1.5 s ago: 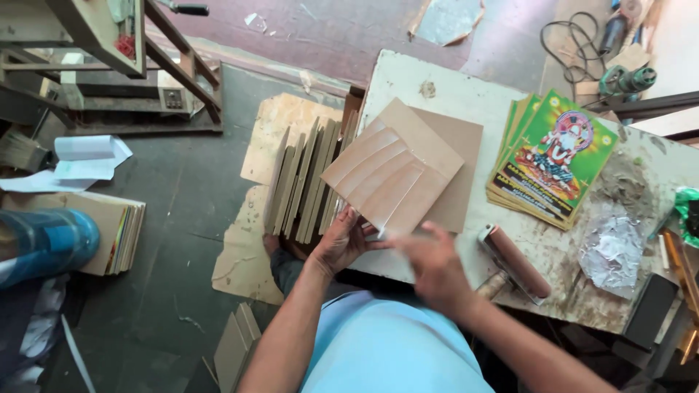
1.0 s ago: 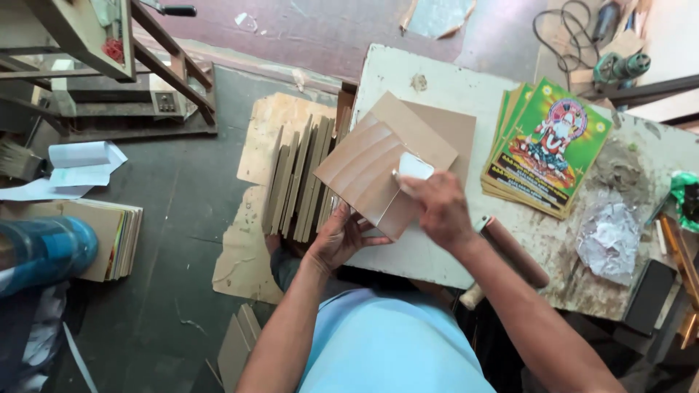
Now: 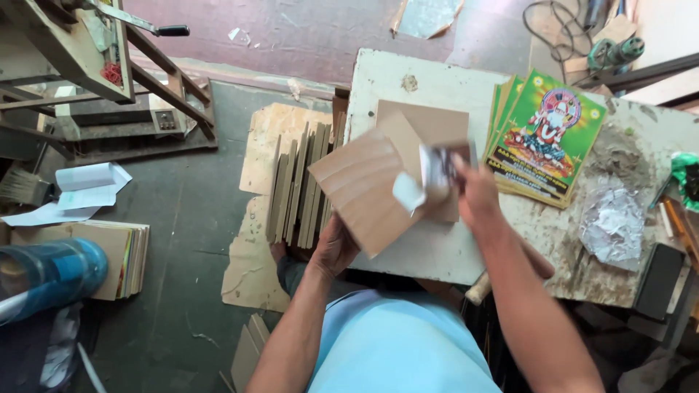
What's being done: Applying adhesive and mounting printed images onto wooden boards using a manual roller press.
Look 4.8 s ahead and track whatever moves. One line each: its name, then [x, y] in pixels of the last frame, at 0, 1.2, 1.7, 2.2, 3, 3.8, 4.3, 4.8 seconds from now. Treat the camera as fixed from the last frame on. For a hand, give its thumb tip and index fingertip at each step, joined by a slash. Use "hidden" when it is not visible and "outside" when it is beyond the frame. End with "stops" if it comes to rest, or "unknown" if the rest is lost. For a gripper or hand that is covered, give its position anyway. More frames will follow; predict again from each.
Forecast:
brown wooden board: [377, 183] [389, 180] [389, 174] [398, 184] [387, 177] [383, 170] [385, 173] [390, 175]
flat metal glue scraper: [442, 166] [357, 191] [340, 210] [361, 186] [374, 207] [384, 234] [402, 239] [404, 243]
left hand: [334, 207]/[361, 197] [324, 214]/[372, 201] [330, 215]/[374, 204] [332, 213]/[378, 208] [326, 207]/[375, 197] [329, 212]/[370, 202] [332, 213]/[371, 207] [345, 218]/[375, 202]
right hand: [457, 160]/[455, 159] [368, 189]/[367, 186] [355, 221]/[334, 210] [377, 186]/[366, 177] [393, 205]/[377, 194] [402, 239]/[385, 227] [419, 235]/[402, 228] [429, 259]/[415, 244]

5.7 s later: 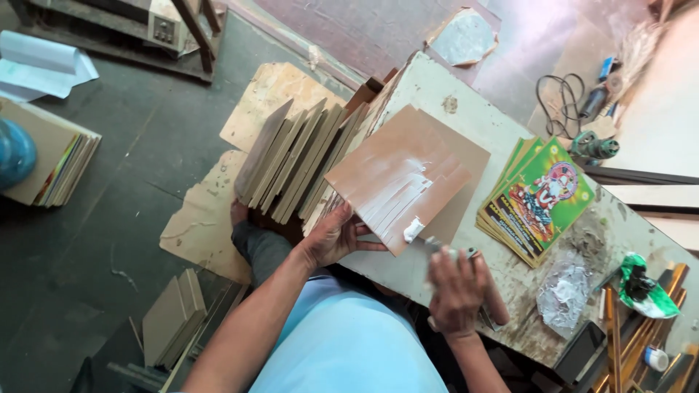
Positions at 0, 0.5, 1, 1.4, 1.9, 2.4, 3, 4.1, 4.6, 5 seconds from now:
brown wooden board: [399, 179] [404, 180] [405, 178] [404, 180] [410, 180] [403, 177] [406, 173] [404, 174] [414, 176] [410, 171]
flat metal glue scraper: [439, 257] [467, 159] [347, 210] [426, 153] [451, 164] [450, 164] [411, 183] [451, 177] [439, 263] [483, 259]
left hand: [346, 200]/[380, 198] [332, 184]/[384, 194] [335, 189]/[380, 196] [333, 186]/[384, 192] [349, 190]/[386, 194] [346, 190]/[385, 198] [351, 193]/[385, 200] [353, 197]/[384, 197] [364, 198]/[383, 201] [351, 195]/[373, 197]
right hand: [438, 272]/[437, 250] [465, 160]/[465, 167] [368, 210]/[364, 198] [433, 163]/[431, 166] [458, 164]/[458, 158] [449, 175]/[445, 160] [427, 203]/[422, 187] [460, 190]/[455, 175] [458, 267]/[450, 253] [503, 273]/[499, 262]

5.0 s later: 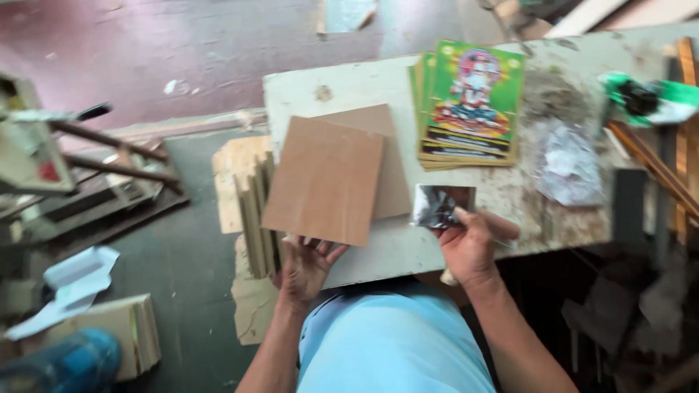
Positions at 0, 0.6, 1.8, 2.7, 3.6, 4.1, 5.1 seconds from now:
brown wooden board: [324, 180] [324, 189] [318, 190] [323, 180] [329, 184] [332, 186] [348, 214]
flat metal glue scraper: [441, 206] [388, 243] [392, 138] [353, 249] [537, 204] stops
green deity print: [473, 98] [473, 98] [473, 98] [473, 98] [473, 98] [473, 98] [474, 118]
left hand: [286, 239]/[312, 223] [287, 237]/[307, 222] [284, 242]/[306, 223] [291, 236]/[311, 223] [314, 245]/[325, 246] [332, 240]/[338, 250] [448, 79]/[439, 70]
right hand: [462, 209]/[452, 202] [386, 256]/[370, 242] [375, 146]/[379, 143] [370, 255]/[343, 250] [564, 240]/[579, 223] [523, 236]/[519, 248] [550, 256]/[523, 269]

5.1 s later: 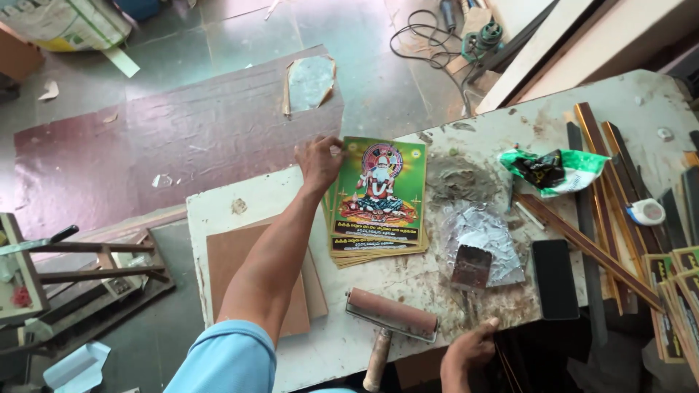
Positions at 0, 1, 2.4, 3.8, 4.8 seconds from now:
green deity print: [379, 190] [217, 275] [252, 256] [252, 259] [256, 261]
left hand: [348, 157]/[340, 148] [132, 247]/[128, 247] [223, 300]/[222, 301] stops
right hand: [497, 318]/[479, 330] [302, 305]/[303, 295] [309, 280]/[315, 278] [303, 287]/[310, 285] [311, 282]/[316, 274]

